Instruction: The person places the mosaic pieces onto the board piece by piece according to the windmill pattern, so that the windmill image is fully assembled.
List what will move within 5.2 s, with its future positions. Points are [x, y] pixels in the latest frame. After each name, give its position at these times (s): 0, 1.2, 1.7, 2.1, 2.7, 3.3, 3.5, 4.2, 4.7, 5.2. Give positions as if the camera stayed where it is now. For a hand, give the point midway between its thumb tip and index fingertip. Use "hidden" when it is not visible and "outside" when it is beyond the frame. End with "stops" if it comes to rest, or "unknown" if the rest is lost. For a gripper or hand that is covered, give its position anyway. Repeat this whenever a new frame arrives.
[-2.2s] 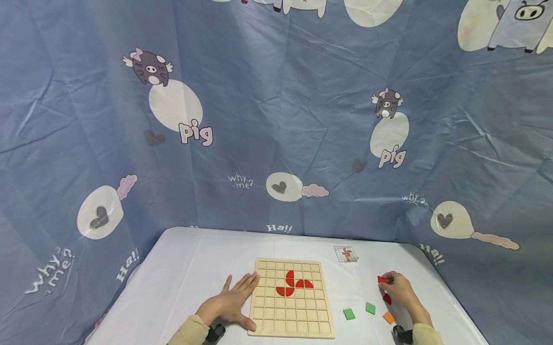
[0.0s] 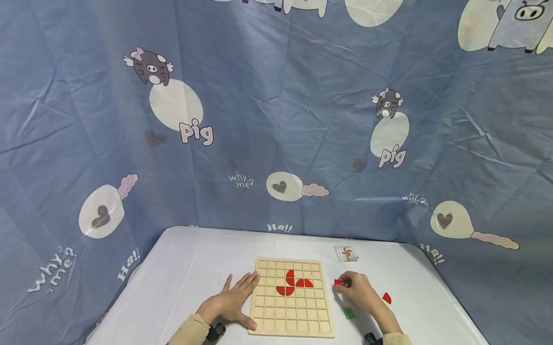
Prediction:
red quarter-circle mosaic piece: [339, 283] [300, 293] [300, 293] [300, 291] [299, 291] [297, 290] [298, 290] [308, 283] [302, 289] [301, 290]
right hand: [331, 285] [294, 295] [293, 293] [293, 293] [293, 291] [289, 290] [287, 290] [299, 282] [293, 291] [292, 291]

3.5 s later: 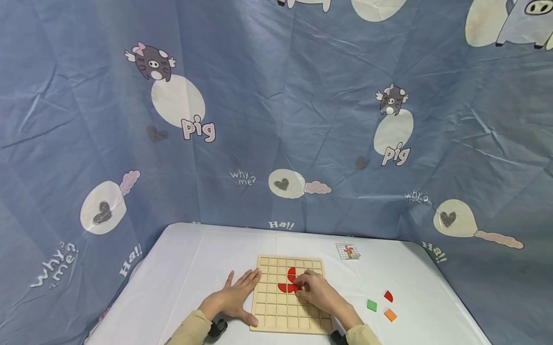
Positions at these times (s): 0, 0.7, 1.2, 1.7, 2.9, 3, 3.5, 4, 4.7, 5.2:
red quarter-circle mosaic piece: [299, 287] [310, 280] [303, 287] stops
right hand: [289, 288] [300, 280] [294, 288] [294, 288] [294, 290] [294, 290] [295, 289] [316, 287] [363, 288] [383, 288]

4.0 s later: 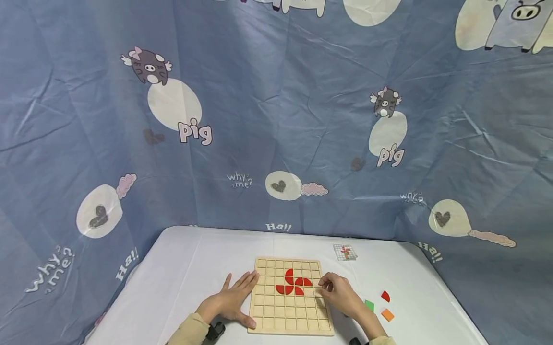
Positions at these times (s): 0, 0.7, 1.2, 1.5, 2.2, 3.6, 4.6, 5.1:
red quarter-circle mosaic piece: [385, 296] [385, 296] [385, 296] [386, 294] [384, 294] [383, 293] [383, 293] [363, 286]
right hand: [313, 288] [360, 289] [380, 288] [379, 291] [377, 295] [375, 295] [376, 295] [355, 288]

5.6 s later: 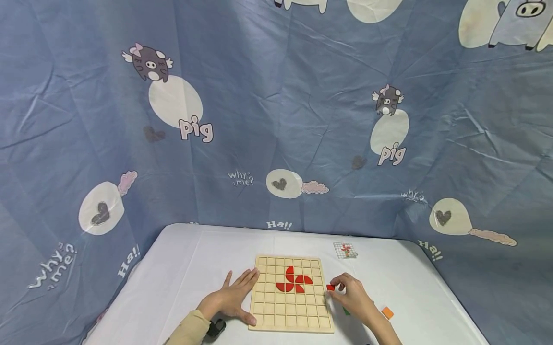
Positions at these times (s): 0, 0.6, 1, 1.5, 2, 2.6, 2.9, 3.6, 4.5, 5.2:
red quarter-circle mosaic piece: [331, 287] [308, 295] [302, 300] stops
right hand: [323, 289] [300, 297] [294, 302] [292, 300] [293, 298] [294, 299] [294, 297] [281, 298] [280, 295] [275, 299]

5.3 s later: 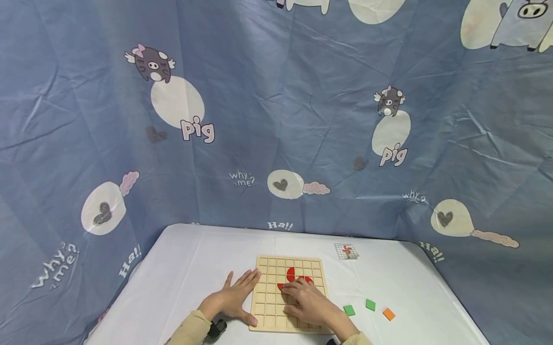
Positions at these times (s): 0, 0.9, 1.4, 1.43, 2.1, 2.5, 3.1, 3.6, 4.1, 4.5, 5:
green square mosaic piece: [370, 305] [370, 305] [370, 305] [370, 305] [371, 304] [371, 305] [369, 304] [360, 295] [333, 287] [312, 285] [296, 291]
right hand: [277, 298] [326, 299] [360, 299] [361, 299] [365, 307] [365, 307] [363, 305] [354, 296] [327, 287] [307, 286] [290, 293]

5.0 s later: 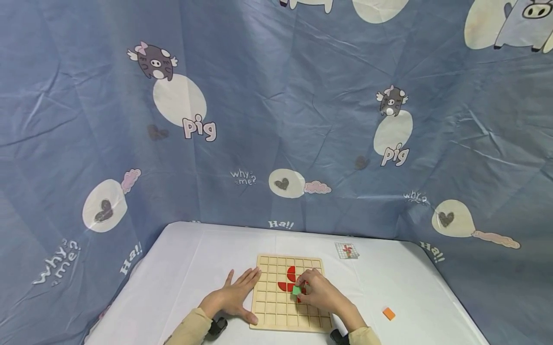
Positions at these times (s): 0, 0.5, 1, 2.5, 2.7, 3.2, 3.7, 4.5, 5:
right hand: [291, 292] [285, 297] [286, 298] [287, 296] [290, 295] [310, 295] [340, 302] [384, 310] [387, 315]

